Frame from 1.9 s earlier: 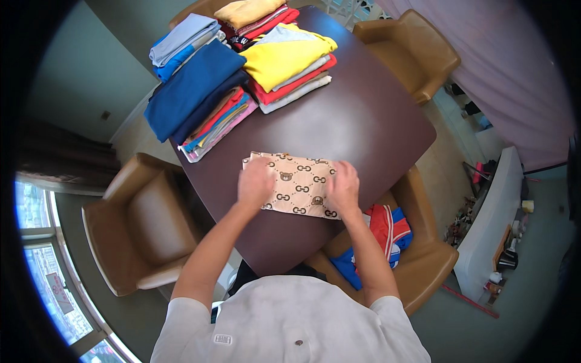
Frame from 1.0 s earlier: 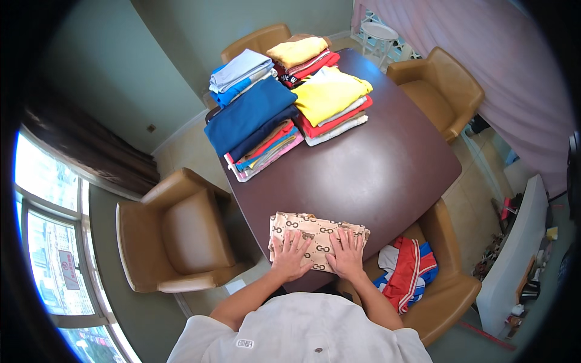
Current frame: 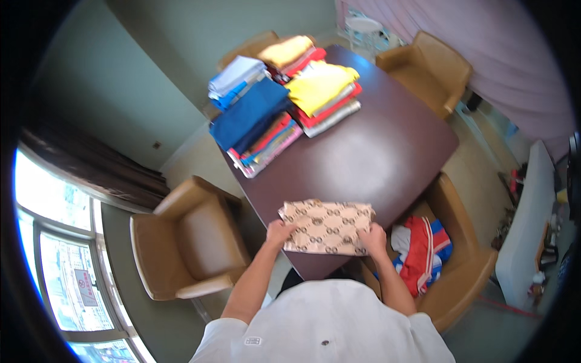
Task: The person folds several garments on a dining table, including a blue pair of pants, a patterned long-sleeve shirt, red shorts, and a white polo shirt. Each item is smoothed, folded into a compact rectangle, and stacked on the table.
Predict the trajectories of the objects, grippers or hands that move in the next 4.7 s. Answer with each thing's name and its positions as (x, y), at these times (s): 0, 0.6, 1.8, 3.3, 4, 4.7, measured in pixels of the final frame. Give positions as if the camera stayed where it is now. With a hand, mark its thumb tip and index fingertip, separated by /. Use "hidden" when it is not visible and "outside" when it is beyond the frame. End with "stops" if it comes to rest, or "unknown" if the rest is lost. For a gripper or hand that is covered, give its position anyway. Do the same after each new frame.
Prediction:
beige bear-patterned shirt: (327, 227) (333, 232) (310, 232) (324, 255) (254, 147) (241, 102)
left hand: (294, 227)/(289, 229) (315, 234)/(308, 221) (302, 232)/(299, 229) (311, 255)/(316, 245) (236, 152)/(231, 132) (248, 126)/(243, 111)
right hand: (360, 230)/(367, 230) (368, 232)/(372, 232) (329, 247)/(331, 248) (341, 238)/(338, 231) (281, 128)/(281, 117) (325, 202)/(324, 203)

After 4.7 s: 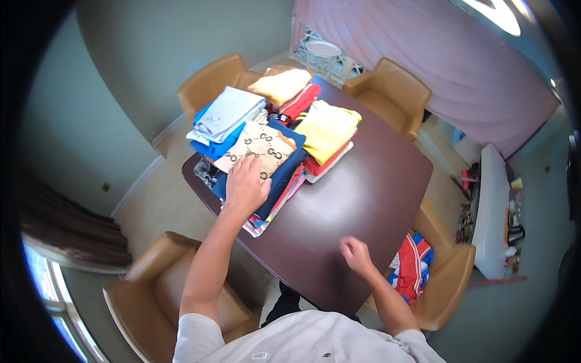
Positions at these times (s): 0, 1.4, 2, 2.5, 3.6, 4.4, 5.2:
red pants with white stripes: (410, 268) (424, 267) (420, 265) (431, 272) (472, 284) (411, 296) (334, 275)
left hand: (266, 177)/(259, 160) (318, 303)/(310, 302) (289, 307)/(281, 308) (296, 302)/(287, 304) (379, 293)/(377, 280) (354, 276)/(360, 269) (272, 264)/(274, 262)
right hand: (344, 243)/(342, 243) (393, 293)/(399, 290) (394, 293)/(394, 294) (365, 295)/(366, 299) (465, 267)/(459, 263) (443, 273)/(426, 268) (369, 293)/(381, 283)

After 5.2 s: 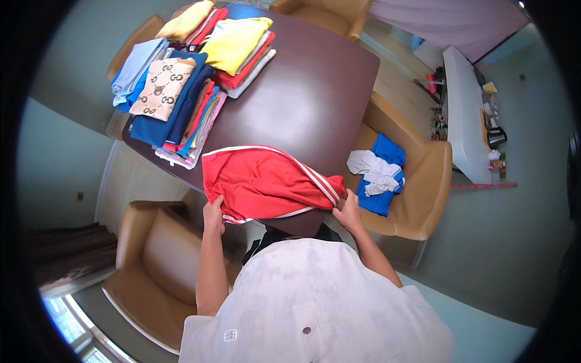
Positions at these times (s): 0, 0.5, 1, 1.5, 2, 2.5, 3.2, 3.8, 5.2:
red pants with white stripes: (268, 184) (268, 183) (294, 152) (295, 143) (287, 158) (284, 165) (265, 171) (265, 175) (290, 138)
left hand: (220, 195)/(223, 192) (217, 189)/(224, 185) (240, 183)/(237, 173) (267, 212)/(266, 208) (258, 219)/(250, 221) (271, 200)/(253, 183) (284, 236)/(283, 223) (270, 233)/(270, 222) (240, 195)/(241, 198)
right hand: (334, 205)/(345, 192) (338, 201)/(336, 196) (379, 108)/(381, 99) (323, 153)/(328, 146) (324, 166)/(325, 154) (326, 177)/(331, 155) (325, 179)/(315, 190) (336, 176)/(332, 174) (357, 71)/(355, 74)

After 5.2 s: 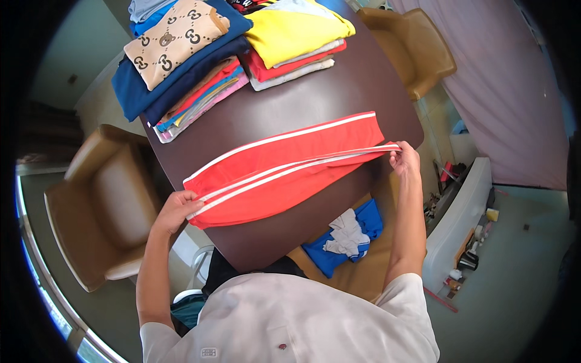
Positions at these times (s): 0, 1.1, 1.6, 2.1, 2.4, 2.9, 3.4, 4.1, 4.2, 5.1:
red pants with white stripes: (286, 172) (275, 163) (282, 164) (283, 165) (278, 185) (266, 197) (278, 158) (280, 170) stops
left hand: (201, 202)/(201, 205) (197, 161)/(193, 160) (197, 159)/(189, 156) (196, 169)/(184, 171) (194, 198)/(187, 192) (184, 209)/(178, 205) (184, 203)/(183, 197) (238, 203)/(227, 180) (238, 204)/(227, 181) (223, 208)/(211, 182)
right hand: (398, 140)/(394, 142) (368, 139)/(371, 144) (367, 148)/(370, 150) (324, 153)/(344, 135) (344, 156)/(350, 145) (359, 158)/(358, 155) (380, 162)/(381, 158) (238, 191)/(239, 168) (237, 194)/(238, 170) (271, 165)/(290, 141)

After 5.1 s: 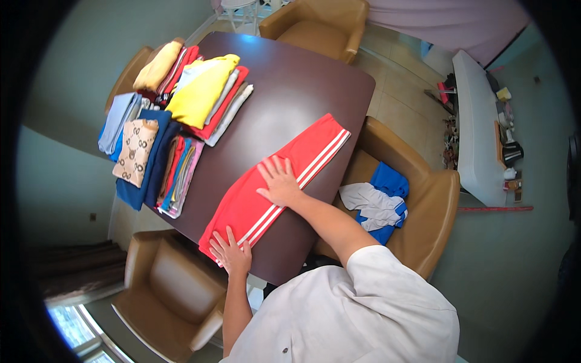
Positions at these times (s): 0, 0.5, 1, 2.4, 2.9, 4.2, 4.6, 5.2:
red pants with white stripes: (271, 188) (268, 188) (272, 189) (254, 211) (248, 214) (257, 210) (256, 210) (250, 210)
left hand: (246, 242)/(226, 227) (243, 244)/(223, 229) (244, 244)/(224, 229) (283, 242)/(269, 224) (228, 254)/(210, 255) (225, 253)/(225, 252) (223, 253)/(223, 251) (216, 247)/(210, 236)
right hand: (260, 190)/(263, 163) (323, 135)/(335, 119) (336, 134)/(344, 131) (268, 198)/(271, 190) (259, 197)/(264, 192) (270, 209)/(265, 205) (272, 222)/(265, 207) (261, 222)/(254, 198)

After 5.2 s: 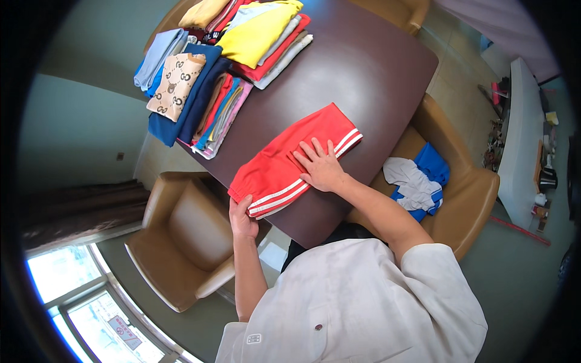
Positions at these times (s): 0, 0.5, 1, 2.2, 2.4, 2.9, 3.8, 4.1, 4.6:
red pants with white stripes: (292, 162) (306, 150) (315, 139) (311, 186) (312, 182) (311, 181) (311, 180) (308, 179) (309, 184)
left hand: (249, 195)/(244, 182) (280, 168)/(268, 153) (313, 179)/(299, 155) (308, 206)/(302, 192) (324, 202)/(313, 177) (321, 198)/(310, 178) (319, 196)/(305, 172) (313, 188)/(295, 166) (290, 192)/(275, 190)
right hand: (300, 176)/(298, 150) (291, 156)/(282, 163) (338, 128)/(338, 128) (325, 201)/(331, 175) (329, 194)/(338, 173) (339, 182)/(347, 178) (325, 189)/(321, 166) (323, 188)/(321, 164) (333, 190)/(349, 169)

